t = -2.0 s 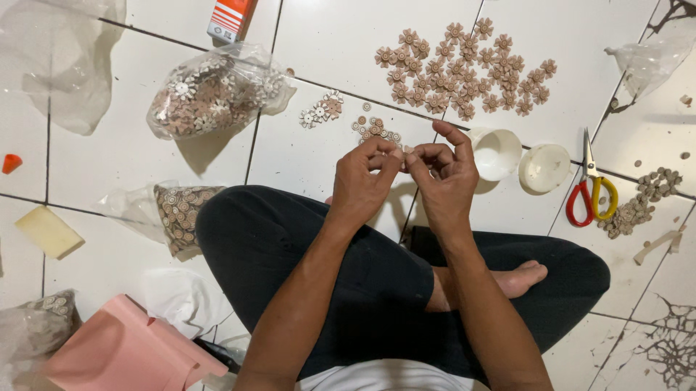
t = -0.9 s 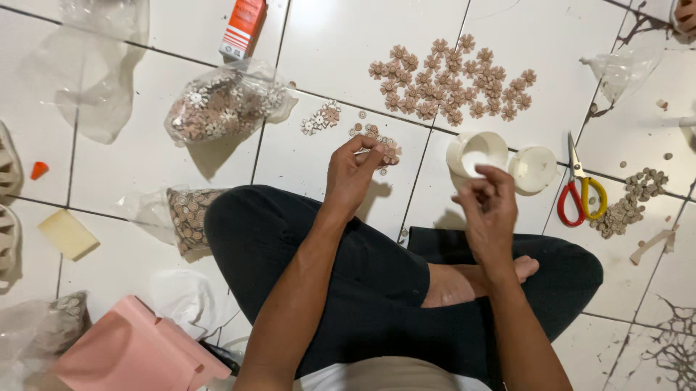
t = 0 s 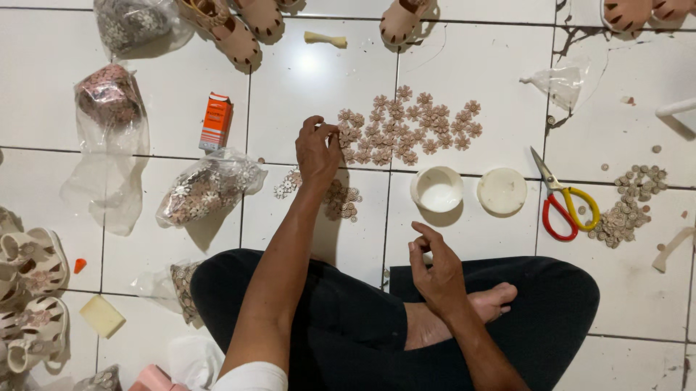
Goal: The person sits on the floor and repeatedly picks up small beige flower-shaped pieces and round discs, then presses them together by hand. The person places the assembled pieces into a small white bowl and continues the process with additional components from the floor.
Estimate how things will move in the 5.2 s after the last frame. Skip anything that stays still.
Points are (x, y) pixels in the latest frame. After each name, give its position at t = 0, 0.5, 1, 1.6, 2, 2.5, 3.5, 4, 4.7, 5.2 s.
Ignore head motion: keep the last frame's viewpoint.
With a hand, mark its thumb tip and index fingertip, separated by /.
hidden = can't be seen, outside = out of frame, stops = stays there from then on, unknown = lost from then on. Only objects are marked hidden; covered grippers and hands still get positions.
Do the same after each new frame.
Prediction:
small white bowl: (437, 189) (437, 189) (437, 189) (437, 189) (437, 189) (445, 184) (409, 195) stops
beige flower piece: hidden hidden hidden hidden hidden hidden hidden (339, 205) (367, 209) (373, 210)
left hand: (338, 129)/(339, 123) (328, 132)/(328, 133) (111, 229)/(108, 229) (175, 238)/(176, 227) (311, 191)/(313, 183) (314, 180)/(315, 191) (340, 202)/(333, 200) (336, 208)/(331, 192) (361, 205)/(366, 201) (368, 209)/(374, 204)
right hand: (411, 245)/(416, 223) (415, 233)/(422, 212) (446, 244)/(465, 220) outside (525, 256)/(544, 219) (430, 192)/(436, 170) (396, 210)/(413, 180) (381, 202)/(391, 182) (380, 232)/(377, 217) (380, 224)/(372, 210)

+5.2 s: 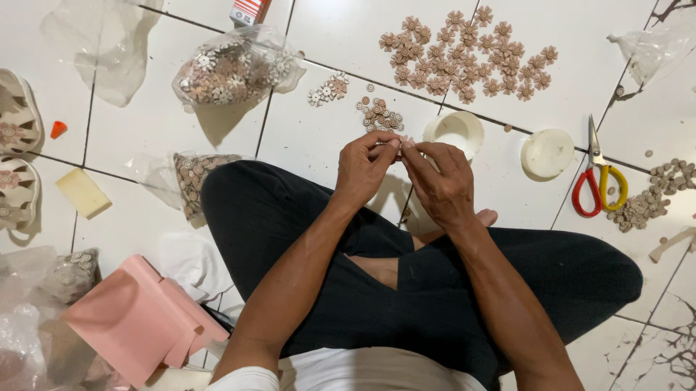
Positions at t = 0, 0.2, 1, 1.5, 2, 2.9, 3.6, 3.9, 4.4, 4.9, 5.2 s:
beige flower piece: (403, 144) (406, 145) (406, 147) (349, 121) (357, 122) (382, 137) (396, 150) (395, 151) (396, 152) (393, 159) (386, 151)
small round beige disc: hidden hidden hidden hidden hidden (404, 154) (397, 150) (397, 151) (397, 152) (394, 159) (388, 151)
left hand: (397, 143)/(403, 139) (398, 143)/(405, 141) (397, 146)/(403, 142) (342, 114)/(349, 114) (350, 113)/(357, 113) (372, 136)/(378, 133) (387, 144)/(394, 144) (390, 146)/(397, 144) (387, 148)/(396, 144) (384, 151)/(395, 154) (378, 143)/(385, 146)
right hand: (407, 161)/(406, 142) (409, 161)/(407, 142) (407, 161)/(411, 147) (396, 152)/(406, 122) (384, 139)/(388, 114) (403, 158)/(423, 130) (408, 155)/(427, 133) (400, 160)/(418, 134) (408, 151)/(426, 122) (400, 157)/(415, 131) (444, 135)/(443, 122)

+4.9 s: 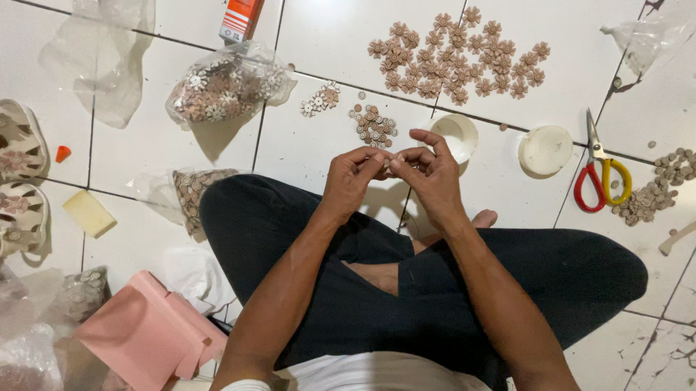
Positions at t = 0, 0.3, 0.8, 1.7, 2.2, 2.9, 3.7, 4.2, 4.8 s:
beige flower piece: hidden hidden hidden hidden hidden hidden (350, 141) (365, 146) (371, 145)
left hand: (381, 156)/(392, 158) (374, 148)/(381, 151) (414, 72)/(408, 67) (296, 89)/(291, 75) (317, 100)/(314, 87) (320, 89)/(317, 88) (348, 142)/(337, 130) (361, 145)/(363, 140) (365, 146)/(369, 139)
right hand: (397, 162)/(411, 134) (439, 137)/(438, 124) (462, 125)/(469, 111) (484, 145)/(498, 119) (467, 144)/(477, 127) (451, 146)/(461, 129) (417, 155)/(440, 128) (421, 147)/(445, 122) (419, 148)/(451, 127)

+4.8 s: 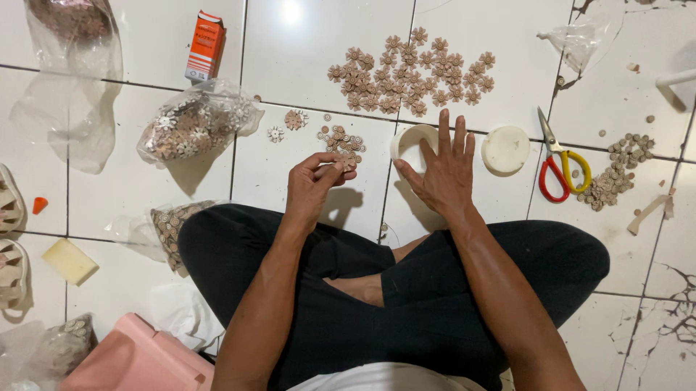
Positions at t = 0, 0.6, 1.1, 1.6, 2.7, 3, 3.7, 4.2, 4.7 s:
beige flower piece: (346, 163) (352, 158) (370, 170) (373, 171) (320, 154) (326, 152) (361, 167) stops
left hand: (340, 164)/(343, 157) (344, 154)/(352, 157) (365, 163)/(375, 167) (368, 165)/(381, 170) (310, 151)/(323, 155) (314, 150)/(327, 153) (350, 159)/(363, 164) (355, 162)/(368, 168) (358, 164)/(370, 171)
right hand: (393, 160)/(421, 137) (411, 174)/(425, 176) (377, 186)/(378, 168) (379, 185)/(374, 169) (379, 168)/(385, 137) (361, 155)/(366, 128) (373, 169)/(384, 147) (366, 179)/(378, 153) (368, 174)/(380, 150)

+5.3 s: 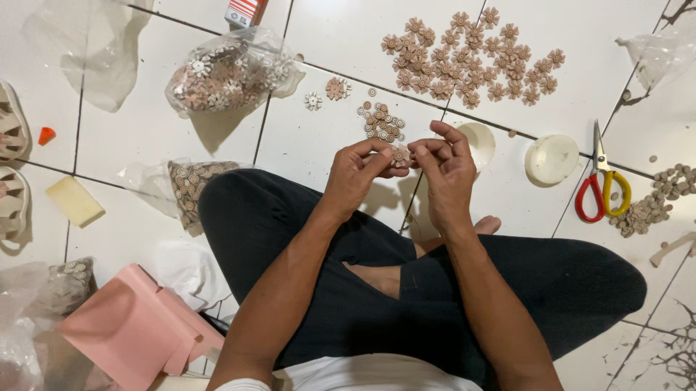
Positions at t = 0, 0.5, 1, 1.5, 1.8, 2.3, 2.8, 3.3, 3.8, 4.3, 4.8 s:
beige flower piece: (400, 156) (398, 157) (384, 152) (337, 125) (335, 127) (332, 131) (328, 136) (358, 170) (383, 155) (395, 157) (396, 159)
small round beige disc: (400, 156) (398, 157) (384, 152) (337, 125) hidden hidden hidden hidden (382, 154) (394, 157) (395, 158)
left hand: (391, 151)/(401, 155) (390, 155)/(394, 152) (380, 147)/(382, 144) (322, 106)/(318, 95) (353, 56)/(342, 23) (366, 71)/(361, 28) (302, 62)/(312, 48) (334, 105)/(353, 94) (346, 136)/(377, 149) (385, 161)/(385, 163) (388, 165)/(389, 166)
right hand: (419, 148)/(430, 126) (409, 154)/(425, 128) (407, 153)/(424, 124) (441, 146)/(456, 118) (488, 139)/(500, 119) (488, 139)/(491, 121) (411, 156)/(420, 132) (358, 195)/(378, 152) (398, 165)/(414, 134) stops

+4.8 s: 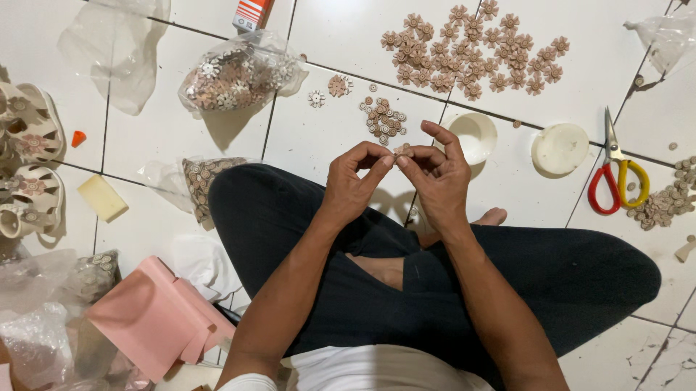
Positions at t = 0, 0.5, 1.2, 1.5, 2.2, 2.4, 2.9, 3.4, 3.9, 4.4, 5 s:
beige flower piece: (400, 153) (400, 162) (416, 130) hidden hidden hidden hidden hidden hidden hidden hidden
beige flower piece: hidden hidden hidden hidden hidden hidden (342, 89) (395, 131) (405, 146) (400, 155) (396, 156)
white-backed flower piece: hidden hidden hidden hidden hidden hidden hidden (385, 133) (358, 124) (333, 114) (333, 114)
beige flower piece: hidden hidden hidden hidden hidden hidden hidden (388, 138) (364, 138) stops
left hand: (391, 159)/(392, 160) (388, 159)/(390, 163) (391, 158)/(388, 145) (376, 144)/(377, 138) (341, 72)/(337, 59) (339, 76)/(338, 74) (341, 81)/(336, 82) (378, 137)/(376, 137) (355, 130)/(355, 124) (389, 149)/(401, 148) (392, 152)/(403, 152)
right hand: (400, 160)/(422, 127) (409, 153)/(426, 124) (419, 122)/(437, 85) (466, 61)/(483, 15) (434, 152)/(457, 118) (426, 153)/(450, 121) (419, 149)/(440, 135) (410, 128)/(417, 101) (417, 144)/(431, 109) (406, 169)/(411, 146) (401, 172)/(402, 152)

